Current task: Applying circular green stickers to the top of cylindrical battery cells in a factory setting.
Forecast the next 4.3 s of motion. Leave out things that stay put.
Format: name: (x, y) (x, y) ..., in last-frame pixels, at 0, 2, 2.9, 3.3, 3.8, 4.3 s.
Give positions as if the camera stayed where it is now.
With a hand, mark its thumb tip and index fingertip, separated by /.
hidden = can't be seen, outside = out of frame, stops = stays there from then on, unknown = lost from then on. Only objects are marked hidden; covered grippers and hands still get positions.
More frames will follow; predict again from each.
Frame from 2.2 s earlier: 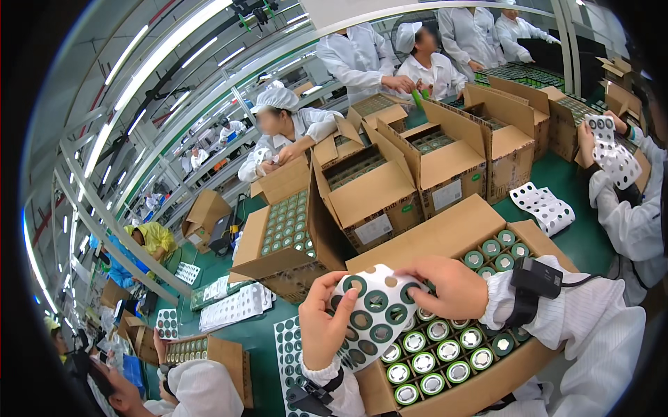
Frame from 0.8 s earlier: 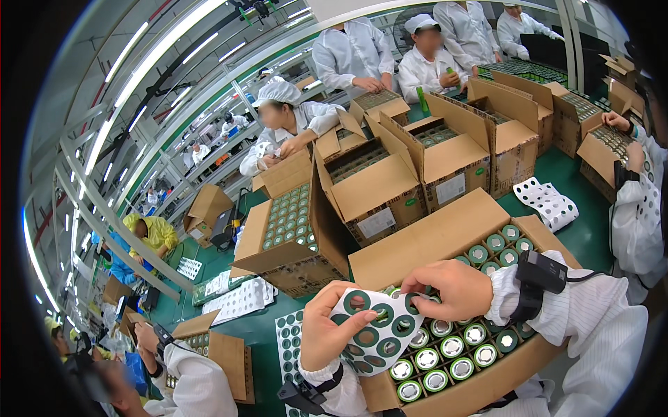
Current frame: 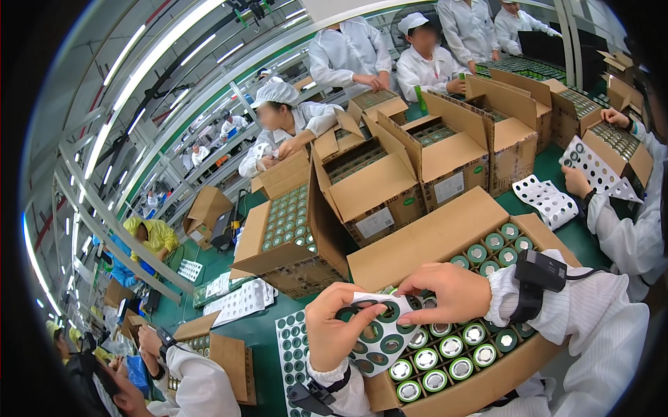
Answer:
white sheet of green ring stickers: (380, 332) (359, 332) (346, 332) (339, 329) (369, 328) (376, 327)
left hand: (380, 309)/(369, 301) (349, 306)/(338, 287) (332, 307)/(317, 287) (324, 304)/(304, 282) (355, 306)/(344, 301) (369, 298)/(355, 293)
right hand: (406, 327)/(402, 296) (413, 306)/(405, 294) (411, 307)/(411, 300) (411, 305)/(413, 297) (418, 278)/(422, 269) (405, 314)/(404, 267)

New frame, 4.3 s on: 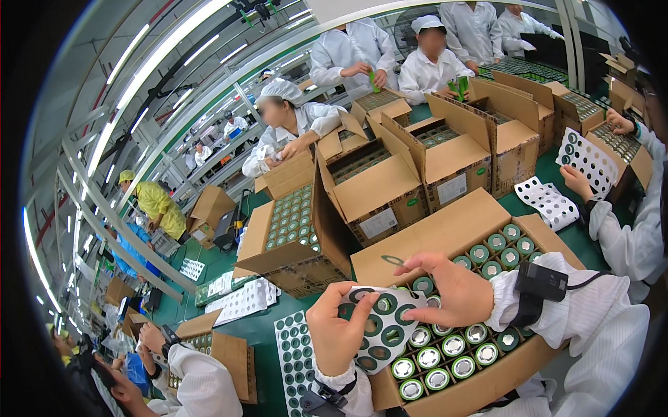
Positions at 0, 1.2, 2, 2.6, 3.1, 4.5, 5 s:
white sheet of green ring stickers: (382, 325) (387, 336) (378, 330) (379, 326) (376, 323) (301, 337) (358, 344)
green ring sticker: (392, 260) (381, 285) (381, 287) (392, 260) (389, 265) (390, 276) (382, 246)
left hand: (375, 295)/(361, 291) (385, 314)/(373, 292) (366, 298)/(355, 285) (362, 302)/(355, 308) (359, 298)/(350, 303) (236, 318)/(262, 329) (325, 308)/(325, 319)
right hand: (411, 312)/(411, 265) (413, 329)/(395, 282) (412, 320)/(396, 284) (413, 308)/(407, 263) (416, 304)/(407, 266) (398, 278)/(401, 267) (395, 281)/(394, 248)

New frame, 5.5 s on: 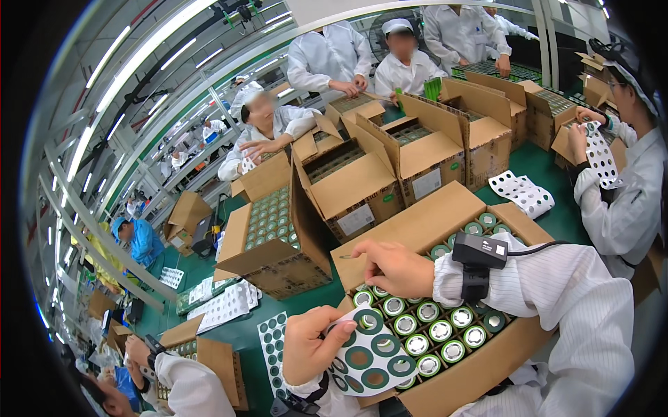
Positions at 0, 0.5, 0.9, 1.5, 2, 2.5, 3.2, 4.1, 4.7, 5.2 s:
white sheet of green ring stickers: (367, 352) (356, 350) (358, 349) (335, 344) (343, 341) (341, 339) (339, 341) (337, 341) stops
green ring sticker: (349, 256) (347, 259) (347, 267) (365, 263) (382, 287) stops
left hand: (355, 323)/(348, 323) (333, 319)/(328, 325) (335, 318)/(329, 324) (312, 314)/(309, 320) (319, 310)/(314, 318) (319, 309)/(314, 316) (315, 311)/(311, 319) (312, 312)/(308, 319) (310, 312)/(307, 320) (305, 311)/(303, 321)
right hand: (371, 279)/(358, 254) (373, 277)/(352, 260) (372, 281)/(355, 266) (373, 270)/(373, 254) (380, 277)/(389, 273) (381, 281)/(391, 278) stops

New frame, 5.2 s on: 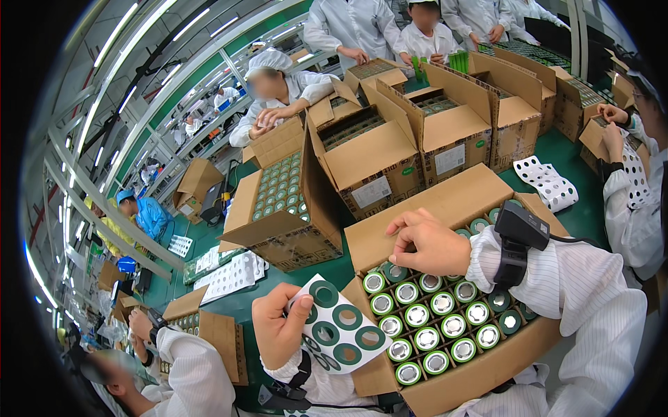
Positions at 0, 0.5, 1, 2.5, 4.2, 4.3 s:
white sheet of green ring stickers: (335, 326) (334, 327) (337, 326) (377, 319) (460, 282) (470, 278)
green ring sticker: hidden hidden hidden (377, 255) (578, 167) (592, 165)
left hand: (309, 293)/(306, 302) (308, 294)/(306, 301) (310, 295)/(307, 302) (345, 274)/(341, 289) (270, 333)/(265, 327) (255, 329)/(250, 320)
right hand: (395, 262)/(407, 259) (396, 262)/(407, 258) (397, 261)/(406, 259) (382, 279)/(387, 275) (588, 219)/(581, 167) (593, 222)/(591, 174)

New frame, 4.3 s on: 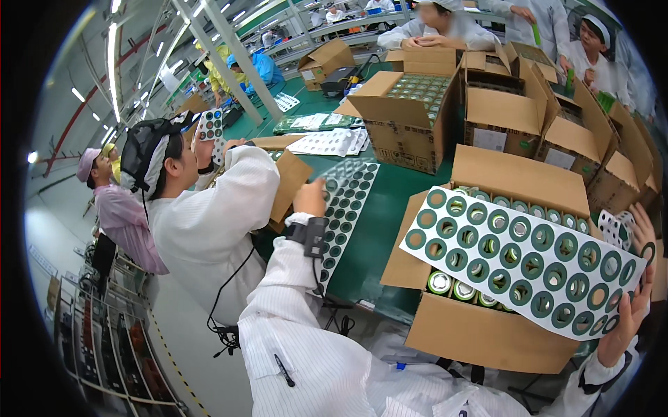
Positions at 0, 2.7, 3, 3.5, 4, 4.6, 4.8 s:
white sheet of green ring stickers: (520, 261) (510, 219) (567, 217) (508, 121) (463, 176) (445, 186) (448, 193)
green ring sticker: (648, 251) hidden hidden (568, 29) (496, 116) (484, 145) (475, 147)
left hand: (323, 193)/(323, 183) (358, 236)/(338, 221) (363, 215)/(343, 206) (378, 188)/(378, 183) (445, 133)/(453, 145) (447, 163)/(443, 160) (446, 172)/(445, 166)

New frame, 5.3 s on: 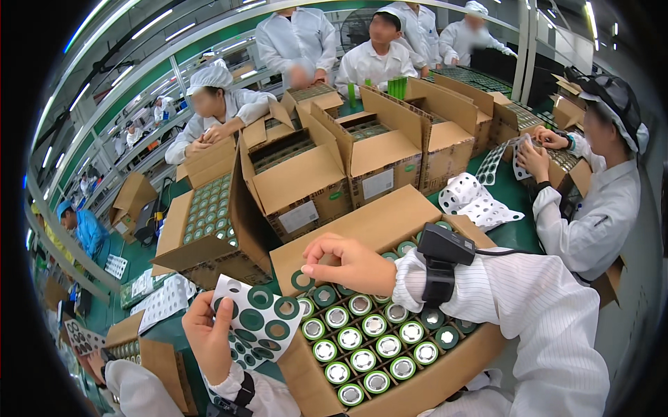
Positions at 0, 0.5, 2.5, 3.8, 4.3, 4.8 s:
white sheet of green ring stickers: (257, 321) (254, 324) (239, 330) (240, 331) (242, 330) (246, 330)
green ring sticker: (303, 279) (303, 291) (310, 304) stops
left hand: (227, 298)/(229, 298) (220, 299)/(223, 306) (200, 306)/(210, 311) (198, 309)/(207, 311) (201, 306)/(209, 309) (210, 307)/(216, 307)
right hand: (307, 273)/(312, 271) (309, 285)/(316, 281) (313, 294)/(321, 292) (316, 294)/(324, 293) (315, 295)/(323, 292) (315, 310)/(317, 296)

